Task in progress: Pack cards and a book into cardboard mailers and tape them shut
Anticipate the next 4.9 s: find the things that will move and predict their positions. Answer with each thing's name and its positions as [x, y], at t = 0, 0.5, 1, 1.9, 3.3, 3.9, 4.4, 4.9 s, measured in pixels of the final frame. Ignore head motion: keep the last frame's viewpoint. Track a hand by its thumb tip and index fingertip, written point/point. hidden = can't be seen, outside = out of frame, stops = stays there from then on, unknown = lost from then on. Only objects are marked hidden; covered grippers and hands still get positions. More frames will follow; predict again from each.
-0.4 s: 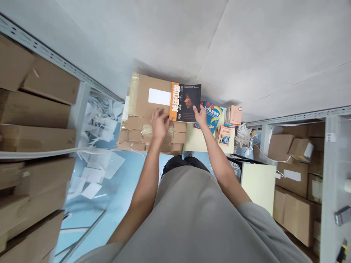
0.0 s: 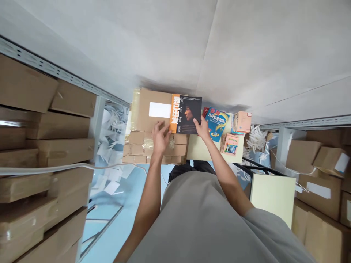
black and orange book: [186, 115] [187, 113] [237, 158] [309, 234] [328, 251] [334, 262] outside [328, 260]
left hand: [171, 130]/[171, 125] [172, 128]/[169, 124] [225, 158]/[222, 158] [307, 242]/[292, 231] [327, 245]/[314, 225] [333, 261]/[319, 242] [327, 250]/[324, 249] [327, 251]/[316, 235]
right hand: [193, 116]/[193, 114] [197, 115]/[194, 111] [248, 170]/[246, 160] [303, 242]/[301, 231] outside/[324, 252] outside/[327, 261] outside outside/[325, 262]

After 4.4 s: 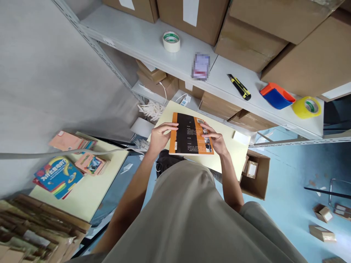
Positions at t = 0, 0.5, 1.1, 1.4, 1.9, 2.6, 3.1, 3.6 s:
black and orange book: [191, 134] [192, 129] [191, 129] [191, 127] [196, 128] [186, 137] [179, 122] [172, 117]
left hand: [175, 131]/[177, 131] [175, 131]/[171, 129] [177, 124]/[174, 133] [171, 121]/[174, 132] [192, 138]/[195, 136] [178, 135]/[179, 133] [169, 127]/[171, 122] [151, 133]/[153, 131]
right hand: [205, 137]/[203, 137] [204, 132]/[202, 128] [205, 129]/[205, 138] [208, 129]/[205, 137] [195, 131]/[199, 133] [191, 139]/[196, 142] [184, 124]/[186, 126] [161, 116]/[163, 120]

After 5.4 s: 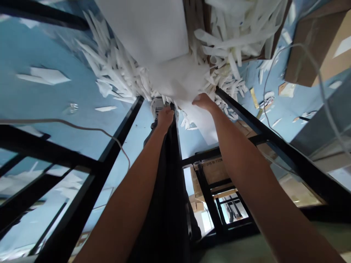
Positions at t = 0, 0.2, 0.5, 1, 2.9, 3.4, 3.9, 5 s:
white foam wrap sheet: hidden [178, 83] [184, 83] [203, 123] hidden outside outside [241, 237]

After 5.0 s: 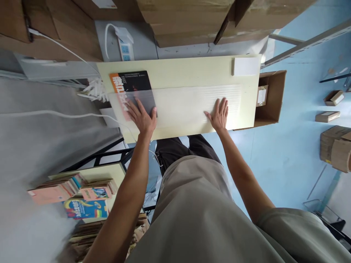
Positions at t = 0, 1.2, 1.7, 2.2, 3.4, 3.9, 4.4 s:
black and orange book: [133, 95] [142, 96] [128, 48] [202, 108] [199, 106] stops
white foam wrap sheet: [178, 110] [170, 110] [177, 112] [173, 113] [184, 109] [177, 109] [177, 110]
left hand: [157, 108]/[138, 100] [131, 84]/[126, 88] [126, 48]/[121, 53] [186, 93]/[184, 97] [189, 97]/[185, 97] [192, 110]/[183, 111] [193, 111]/[184, 110]
right hand: [206, 110]/[218, 98] [154, 115]/[162, 124] [154, 116]/[161, 123] [208, 111]/[205, 117] [220, 114]/[219, 118] [196, 118]/[193, 119] [205, 98]/[209, 103]

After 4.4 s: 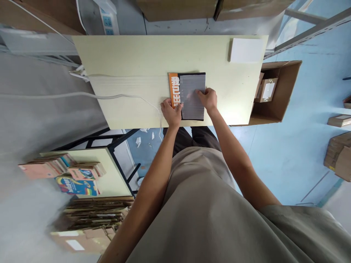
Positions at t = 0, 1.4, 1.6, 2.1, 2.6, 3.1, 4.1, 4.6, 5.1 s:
black and orange book: [187, 96] [166, 98] [153, 96] [153, 97] [154, 96] [156, 93] [185, 92] stops
white foam wrap sheet: [162, 99] [139, 100] [130, 99] [135, 97] [145, 97] [148, 94] [172, 92] stops
left hand: [181, 102]/[172, 99] [164, 115]/[168, 112] [162, 116]/[164, 118] [160, 113]/[163, 122] [139, 102]/[137, 95] [145, 100]/[144, 97] [172, 61]/[169, 44] unknown
right hand: [196, 88]/[200, 93] [156, 53]/[168, 56] [128, 55]/[146, 58] [135, 82]/[130, 80] [169, 99]/[173, 98] [169, 93]/[173, 91] [190, 54]/[193, 55] unknown

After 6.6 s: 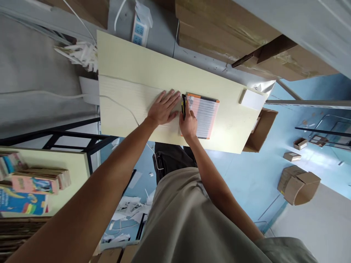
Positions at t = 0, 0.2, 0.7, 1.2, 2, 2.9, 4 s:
yellow and black utility knife: [184, 107] [183, 107] [181, 113] [178, 129] [179, 148] [211, 136] hidden
left hand: [179, 111]/[181, 95] [178, 112]/[181, 95] [177, 111]/[181, 96] [179, 112]/[182, 95] [179, 112]/[182, 95] [176, 112]/[180, 95] [219, 99]/[214, 55]
right hand: [181, 112]/[188, 97] [178, 113]/[186, 98] [180, 120]/[185, 105] [178, 135]/[182, 122] [179, 154]/[182, 142] [208, 144]/[212, 129] outside

